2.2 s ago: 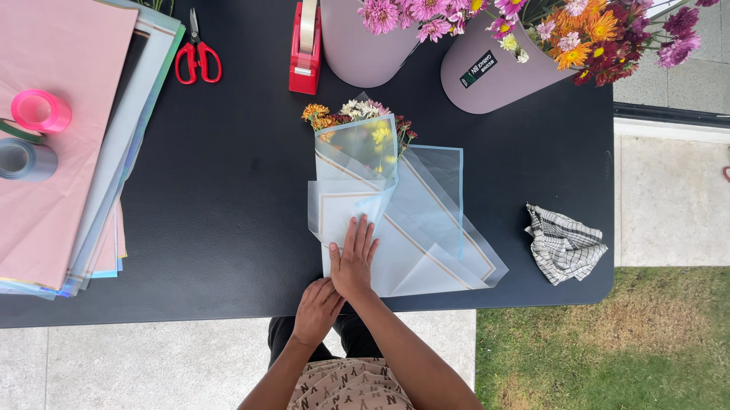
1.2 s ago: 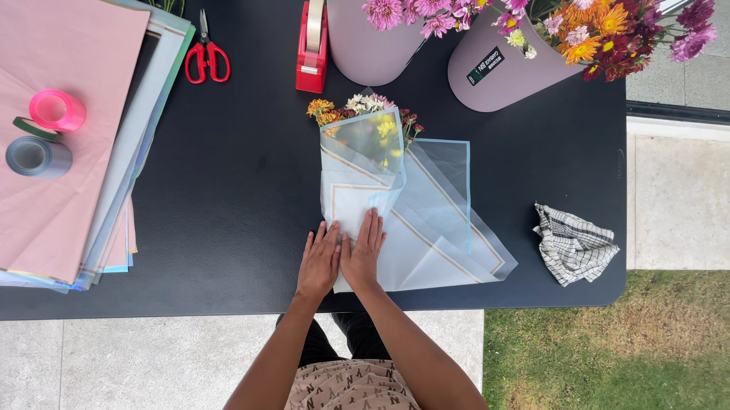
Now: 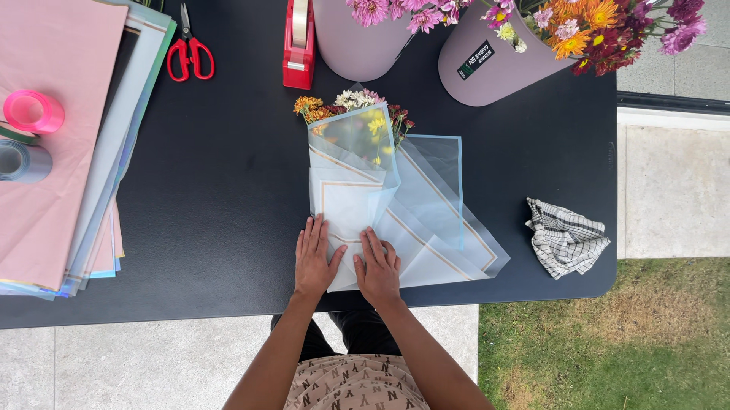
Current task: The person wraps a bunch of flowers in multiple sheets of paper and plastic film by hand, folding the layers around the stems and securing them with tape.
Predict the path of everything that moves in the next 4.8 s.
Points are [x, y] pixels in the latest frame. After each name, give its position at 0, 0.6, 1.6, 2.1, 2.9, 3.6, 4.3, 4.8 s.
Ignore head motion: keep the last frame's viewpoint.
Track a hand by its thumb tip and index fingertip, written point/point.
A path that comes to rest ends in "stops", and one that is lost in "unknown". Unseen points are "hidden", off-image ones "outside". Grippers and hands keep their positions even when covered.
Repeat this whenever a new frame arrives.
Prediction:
flower bouquet in pale blue wrapping film: [365, 203] [369, 201] [371, 201] [368, 199] [350, 189] [335, 193] stops
left hand: [344, 247]/[328, 223] [342, 246]/[340, 223] [359, 258]/[368, 235] [358, 257]/[366, 235] [357, 254]/[354, 233] [297, 268]/[292, 244] [294, 270]/[284, 249] [292, 269]/[284, 247]
right hand: [356, 257]/[362, 233] [356, 257]/[358, 233] [420, 264]/[431, 265] [424, 264]/[423, 262] [344, 281]/[348, 256] [307, 264]/[303, 238] [308, 262]/[302, 236] [303, 262]/[296, 237]

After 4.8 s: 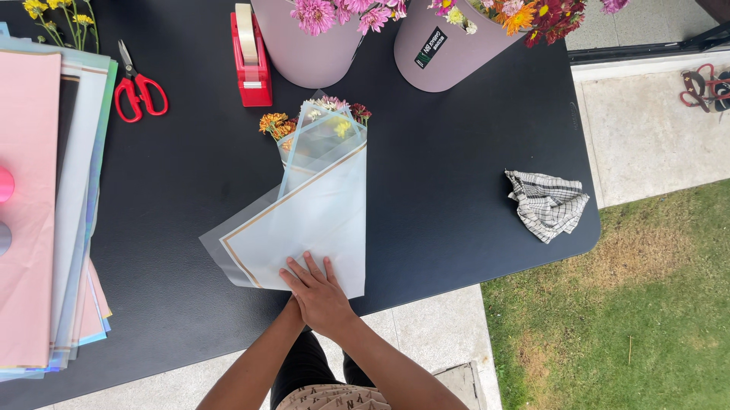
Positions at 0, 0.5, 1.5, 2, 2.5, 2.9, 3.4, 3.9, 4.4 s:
left hand: [292, 288]/[279, 268] [289, 279]/[288, 258] [291, 280]/[285, 259] [278, 295]/[278, 260] [461, 409]/[480, 294] [346, 300]/[351, 283] unknown
right hand: [303, 280]/[290, 257] [295, 280]/[283, 257] [291, 279]/[278, 258] [292, 286]/[280, 266] [292, 289]/[280, 270] unknown

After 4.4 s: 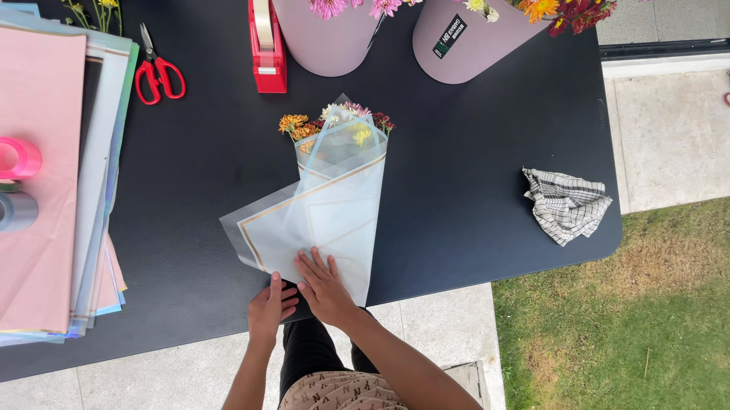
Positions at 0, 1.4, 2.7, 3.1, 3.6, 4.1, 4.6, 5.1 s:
left hand: [277, 274]/[287, 286] [344, 246]/[338, 227] [292, 234]/[294, 238] [311, 229]/[310, 227] [342, 239]/[338, 219] [350, 243]/[346, 223] [344, 245]/[345, 225] [334, 248]/[336, 224]
right hand: [299, 284]/[295, 259] [332, 262]/[334, 258] [330, 272]/[322, 251] [333, 261]/[326, 245] [347, 249]/[335, 257] [352, 245]/[349, 246] [352, 241]/[340, 252] [334, 249]/[335, 247]

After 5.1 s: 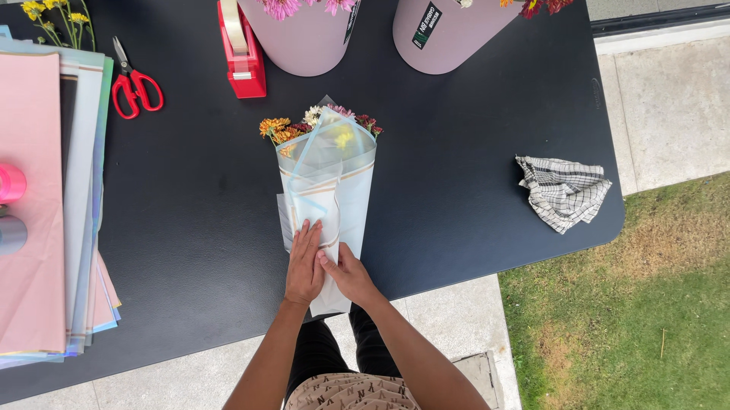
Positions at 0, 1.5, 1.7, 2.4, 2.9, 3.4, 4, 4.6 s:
left hand: [321, 251]/[322, 226] [337, 263]/[324, 228] [337, 263]/[324, 226] [345, 267]/[324, 234] [334, 256]/[316, 231] [333, 256]/[317, 232] [322, 252]/[309, 231] [305, 255]/[293, 236]
right hand: [320, 253]/[323, 250] [311, 282]/[320, 263] [335, 260]/[331, 253] [357, 226]/[358, 220] [361, 223]/[368, 222] [354, 240]/[366, 238] [331, 251]/[350, 242] [328, 250]/[353, 240]

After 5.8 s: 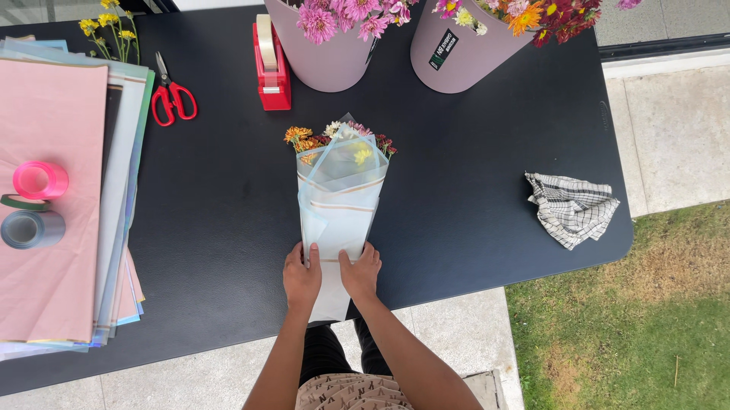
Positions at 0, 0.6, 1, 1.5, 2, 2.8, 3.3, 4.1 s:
left hand: [312, 245]/[301, 244] [326, 241]/[312, 249] [332, 240]/[325, 252] [338, 240]/[330, 251] [355, 246]/[348, 257] [351, 241]/[346, 248] [349, 238]/[343, 245] [332, 232]/[332, 243]
right hand: [342, 253]/[364, 244] [341, 249]/[360, 247] [339, 240]/[344, 252] [341, 241]/[345, 255] [347, 250]/[353, 258] [349, 235]/[361, 242] [383, 230]/[375, 232] [373, 233]/[369, 239]

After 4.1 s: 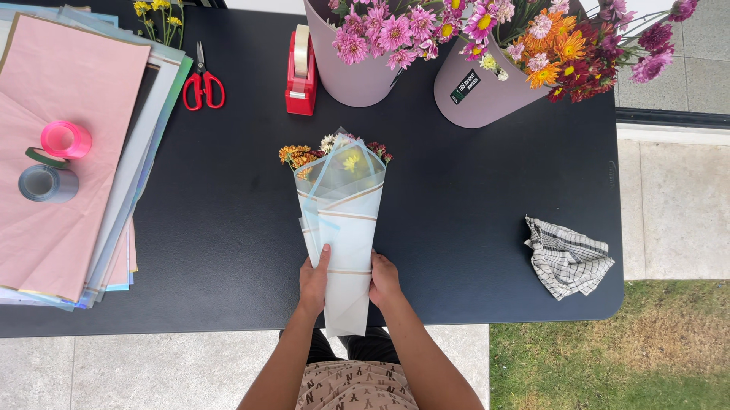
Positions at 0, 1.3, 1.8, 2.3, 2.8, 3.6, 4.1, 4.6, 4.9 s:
left hand: [330, 241]/[328, 251] [317, 240]/[322, 245] [313, 241]/[324, 245] [312, 249]/[318, 255] [351, 249]/[335, 258] [357, 248]/[344, 254] [358, 249]/[345, 252] [354, 249]/[341, 254] [348, 247]/[337, 252]
right hand: [369, 249]/[364, 253] [344, 229]/[354, 237] [335, 239]/[349, 239] [339, 240]/[350, 241] [337, 239]/[347, 245] [342, 238]/[355, 244] [345, 239]/[354, 244] [341, 261]/[345, 263] [355, 248]/[352, 252]

